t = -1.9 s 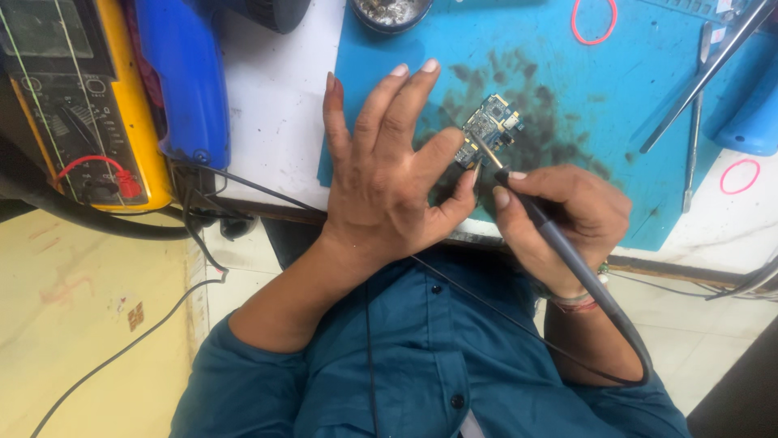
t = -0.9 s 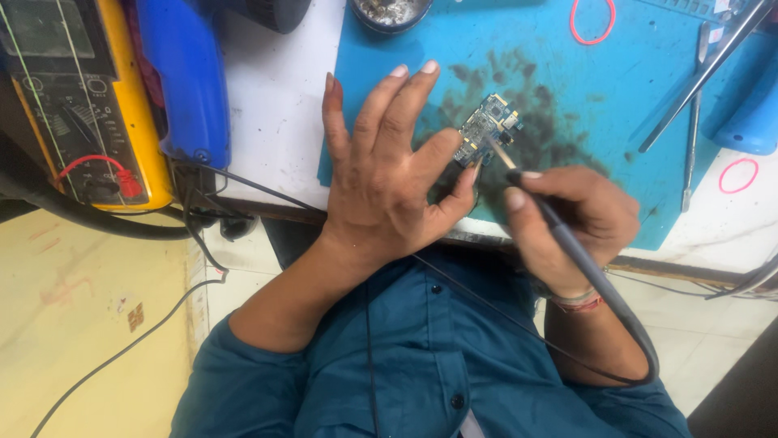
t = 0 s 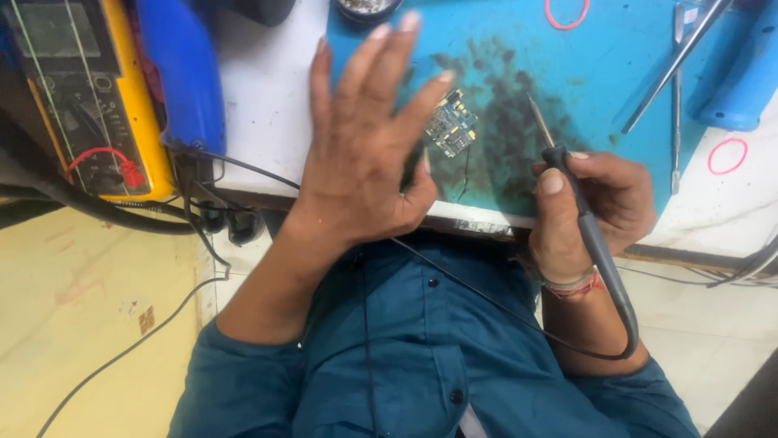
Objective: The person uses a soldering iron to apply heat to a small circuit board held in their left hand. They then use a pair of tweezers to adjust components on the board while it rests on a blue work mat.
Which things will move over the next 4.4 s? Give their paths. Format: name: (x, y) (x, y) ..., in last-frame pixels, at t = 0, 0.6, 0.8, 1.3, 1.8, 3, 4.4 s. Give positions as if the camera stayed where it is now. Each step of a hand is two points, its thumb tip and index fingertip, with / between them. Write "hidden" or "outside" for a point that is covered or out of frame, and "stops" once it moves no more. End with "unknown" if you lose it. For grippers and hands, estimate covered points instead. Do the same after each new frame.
soldering iron: (583, 214) (538, 212) (533, 217) (528, 219) stops
small circuit board: (449, 123) (444, 104) (443, 126) stops
left hand: (421, 160)/(439, 89) (442, 154)/(412, 97) (430, 165)/(427, 107) (433, 166)/(426, 139) stops
right hand: (557, 175)/(578, 171) (497, 174)/(513, 165) (492, 180)/(507, 169) (485, 183)/(501, 177) stops

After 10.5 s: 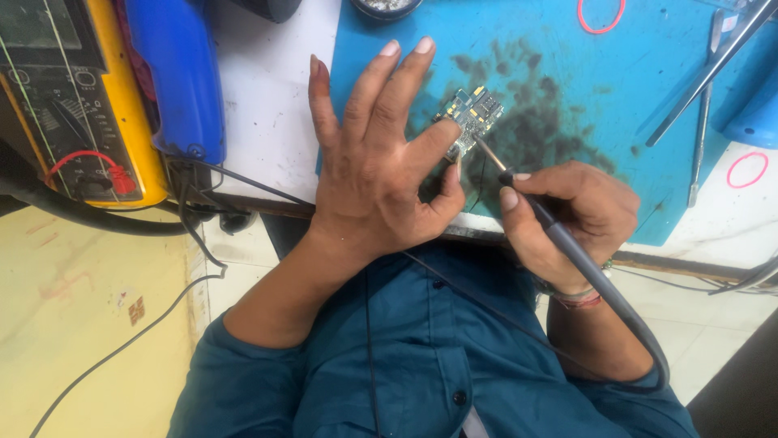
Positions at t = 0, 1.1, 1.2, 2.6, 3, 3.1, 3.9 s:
small circuit board: (468, 123) (469, 121) (468, 121) (495, 129) stops
left hand: (454, 164)/(445, 139) (455, 163)/(446, 139) (455, 163)/(446, 139) (386, 331)/(385, 290) (261, 267)/(233, 231) (243, 263)/(202, 226) (460, 212)/(443, 169)

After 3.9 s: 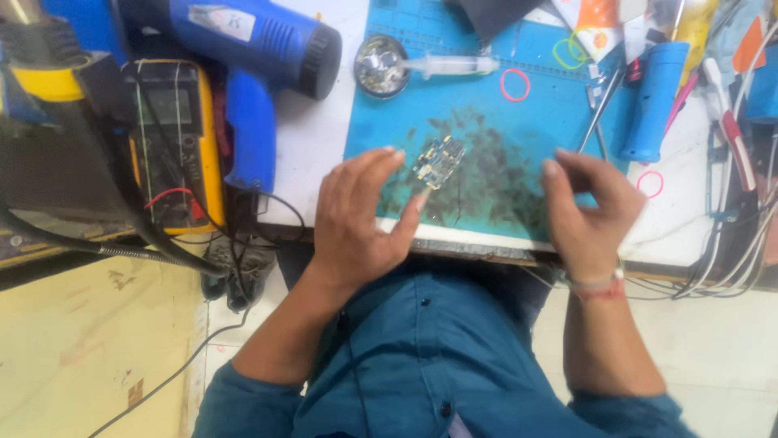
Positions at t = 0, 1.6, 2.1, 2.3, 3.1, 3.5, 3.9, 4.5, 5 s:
white and red toothbrush: (734, 136) (734, 136) (734, 136) (734, 136) (734, 136) (724, 76) (577, 166) (521, 183) (517, 184)
left hand: (416, 197)/(396, 155) outside/(402, 9) (489, 58)/outside (467, 113)/(440, 45) (445, 182)/(444, 141) (449, 181)/(435, 136) (444, 184)/(440, 137) stops
right hand: (550, 164)/(559, 161) (553, 164)/(562, 162) (553, 162)/(560, 160) (553, 162)/(562, 159) (630, 139)/(631, 133) (726, 115)/(737, 92) (552, 161)/(547, 144) (477, 182)/(471, 167) (473, 181)/(469, 168)

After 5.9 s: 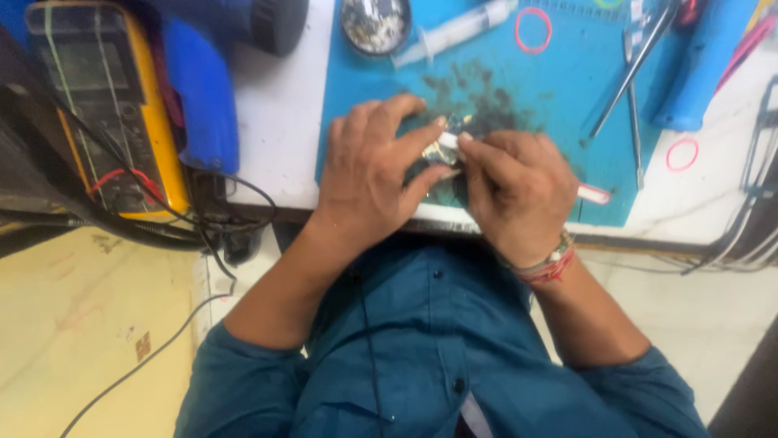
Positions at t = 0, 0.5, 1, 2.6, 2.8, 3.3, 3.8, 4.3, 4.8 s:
white and red toothbrush: (525, 168) (535, 191) (542, 190) (649, 175) (661, 146) (643, 151) stops
metal tweezers: (635, 69) (635, 69) (635, 69) (635, 69) (635, 69) (623, 79) (643, 125) (590, 156) (548, 142)
plastic syringe: (456, 32) (456, 32) (456, 32) (456, 32) (456, 32) (456, 32) (478, 25) (417, 99) (413, 110)
left hand: (446, 178)/(443, 127) (447, 179)/(441, 125) (447, 178)/(444, 128) (442, 181)/(447, 131) (444, 182)/(450, 124) (419, 155)/(435, 111) (466, 41)/(457, 23) (429, 117)/(414, 83) (420, 122)/(405, 94)
right hand: (475, 172)/(470, 155) (479, 165)/(474, 150) (482, 172)/(473, 157) (627, 149)/(623, 144) (629, 129)/(629, 128) (606, 124)/(624, 120) (668, 136)/(699, 116) (560, 158)/(577, 134) (536, 142)/(543, 123)

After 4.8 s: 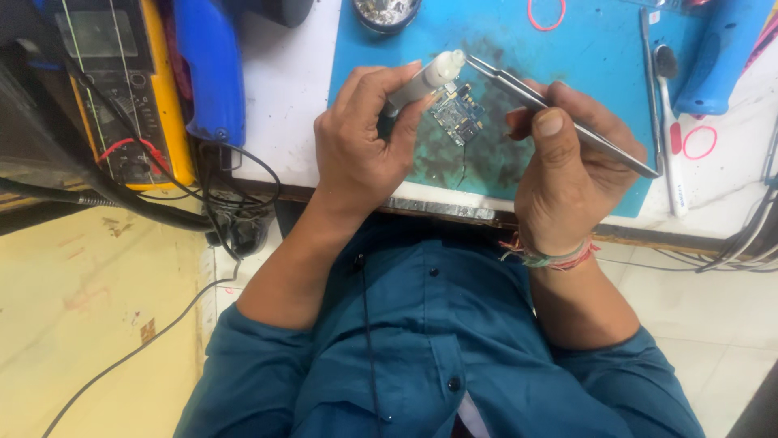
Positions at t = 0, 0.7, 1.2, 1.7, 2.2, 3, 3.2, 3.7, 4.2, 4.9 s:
metal tweezers: (564, 118) (560, 129) (524, 170) (495, 185) (491, 185) (497, 186) (497, 187) (492, 188) (494, 184) (496, 192)
plastic syringe: (422, 84) (408, 52) (357, 37) stops
left hand: (429, 97)/(414, 67) (413, 75)/(399, 43) (410, 81)/(400, 30) (441, 163)/(430, 110) (440, 162)/(431, 110) (437, 164)/(432, 111) stops
right hand: (551, 119)/(559, 99) (559, 135)/(558, 114) (507, 164)/(514, 147) (477, 175)/(482, 165) (477, 178)/(481, 169) stops

